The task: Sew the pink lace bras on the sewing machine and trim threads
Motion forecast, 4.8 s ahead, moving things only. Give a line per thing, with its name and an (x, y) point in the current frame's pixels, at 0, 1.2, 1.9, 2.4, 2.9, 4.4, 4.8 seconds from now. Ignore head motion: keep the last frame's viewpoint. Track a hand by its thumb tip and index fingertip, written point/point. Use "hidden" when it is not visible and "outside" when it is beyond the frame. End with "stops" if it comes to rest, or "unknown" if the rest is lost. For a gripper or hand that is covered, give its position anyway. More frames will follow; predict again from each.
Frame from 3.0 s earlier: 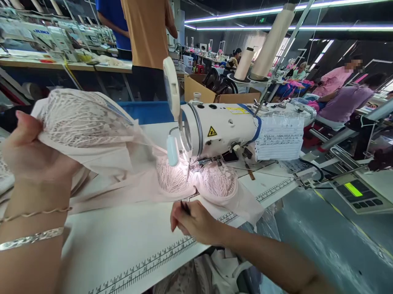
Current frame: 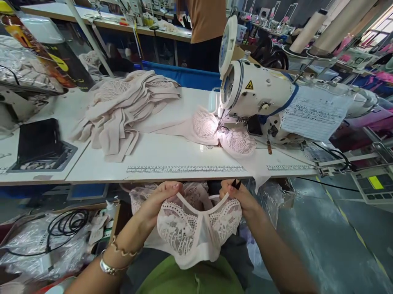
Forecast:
black thread snips: (236, 185) (230, 216) (259, 207) (252, 199) (260, 197) (254, 195) (242, 202)
pink lace bra: (200, 227) (200, 214) (203, 212) (201, 207) (205, 215) (217, 212) (213, 216)
left hand: (183, 186)/(165, 201) (207, 200)/(207, 199) (192, 191)/(190, 192) (188, 187)/(186, 189) (190, 202)/(188, 200) (218, 198)/(208, 212) (227, 197)/(225, 202)
right hand: (229, 185)/(233, 196) (220, 203)/(214, 203) (243, 210)/(241, 214) (239, 193)/(243, 196) (244, 200)/(248, 204) (234, 193)/(243, 193) (224, 199)/(229, 194)

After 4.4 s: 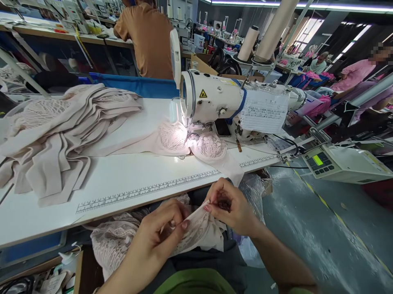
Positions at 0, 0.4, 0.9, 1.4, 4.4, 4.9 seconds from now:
black thread snips: (223, 203) (215, 211) (216, 207) (198, 205) (206, 142) (203, 149)
pink lace bra: (193, 229) (193, 234) (191, 232) (192, 232) (190, 189) (190, 189)
left hand: (188, 217)/(179, 237) (200, 211)/(201, 215) (197, 205)/(196, 215) (199, 212)/(198, 220) (179, 150)/(185, 152) (175, 146)/(187, 143)
right hand: (204, 207)/(213, 203) (197, 214)/(202, 207) (211, 195)/(203, 206) (193, 209)/(198, 206) (206, 141)/(201, 139) (207, 145)/(193, 143)

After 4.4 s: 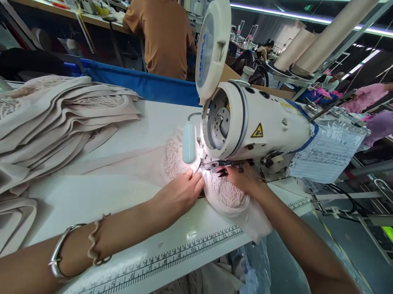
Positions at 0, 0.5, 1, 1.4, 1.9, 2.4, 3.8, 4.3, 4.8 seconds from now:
black thread snips: (223, 172) (218, 183) (216, 182) (217, 178) (216, 186) (214, 186) (220, 191) stops
pink lace bra: (203, 178) (200, 178) (197, 176) (202, 177) (200, 179) (197, 181) (185, 174) (190, 173) (189, 172)
left hand: (188, 188)/(195, 187) (183, 179)/(200, 175) (188, 170)/(198, 172) (201, 190)/(197, 186) (196, 187)/(204, 175) (188, 171)/(198, 174) unknown
right hand: (223, 170)/(216, 166) (225, 178)/(205, 172) (223, 181)/(211, 179) (216, 178)/(212, 176) (222, 179)/(204, 174) (220, 180)/(205, 176) (215, 179)/(203, 182) (212, 181)/(205, 182) (215, 180)/(204, 180)

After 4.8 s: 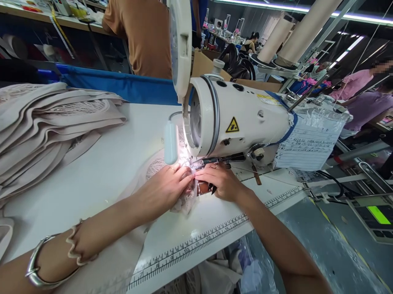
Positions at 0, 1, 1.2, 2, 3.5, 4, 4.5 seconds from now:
black thread snips: (212, 188) hidden hidden (215, 188) (218, 212) (218, 230) hidden
pink lace bra: (175, 173) (174, 170) (173, 169) (171, 165) (146, 152) stops
left hand: (188, 183)/(195, 180) (184, 186)/(184, 188) (183, 185)/(186, 181) (179, 184)/(196, 180) outside outside (3, 258)/(53, 214)

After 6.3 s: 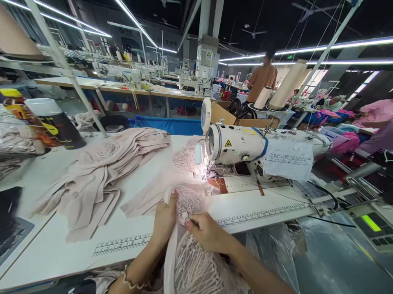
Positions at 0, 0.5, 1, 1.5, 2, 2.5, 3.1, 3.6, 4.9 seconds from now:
black thread snips: (194, 222) (199, 220) (212, 213) (219, 178) (215, 183) (211, 190) (211, 190) (211, 188) (221, 205)
pink lace bra: (185, 222) (189, 217) (198, 216) (218, 205) (218, 208) (215, 206) (215, 206) (217, 206) (210, 202)
right hand: (185, 222)/(197, 230) (187, 219)/(200, 230) (209, 215)/(212, 225) (218, 180)/(217, 182) (214, 183)/(214, 184) (213, 184)/(210, 185) (215, 186)/(207, 179) (215, 186)/(208, 180) (215, 195)/(221, 204)

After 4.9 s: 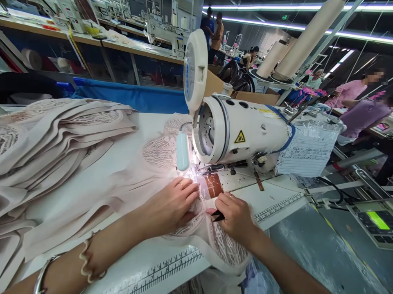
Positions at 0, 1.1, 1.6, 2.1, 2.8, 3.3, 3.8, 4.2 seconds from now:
black thread snips: (218, 216) (210, 191) (212, 190) (222, 192) (215, 188) (231, 170) (184, 223) (148, 164)
pink lace bra: (162, 147) (162, 147) (162, 147) (162, 147) (162, 147) (139, 137) (109, 125) (86, 120)
pink lace bra: (204, 216) (203, 198) (203, 197) (207, 197) (202, 191) (202, 187) stops
right hand: (210, 203)/(217, 212) (217, 187)/(199, 180) (212, 182)/(201, 183) (217, 189)/(211, 183) (214, 181)/(202, 182) (226, 175)/(222, 171) (170, 217)/(172, 242) (153, 149)/(149, 157)

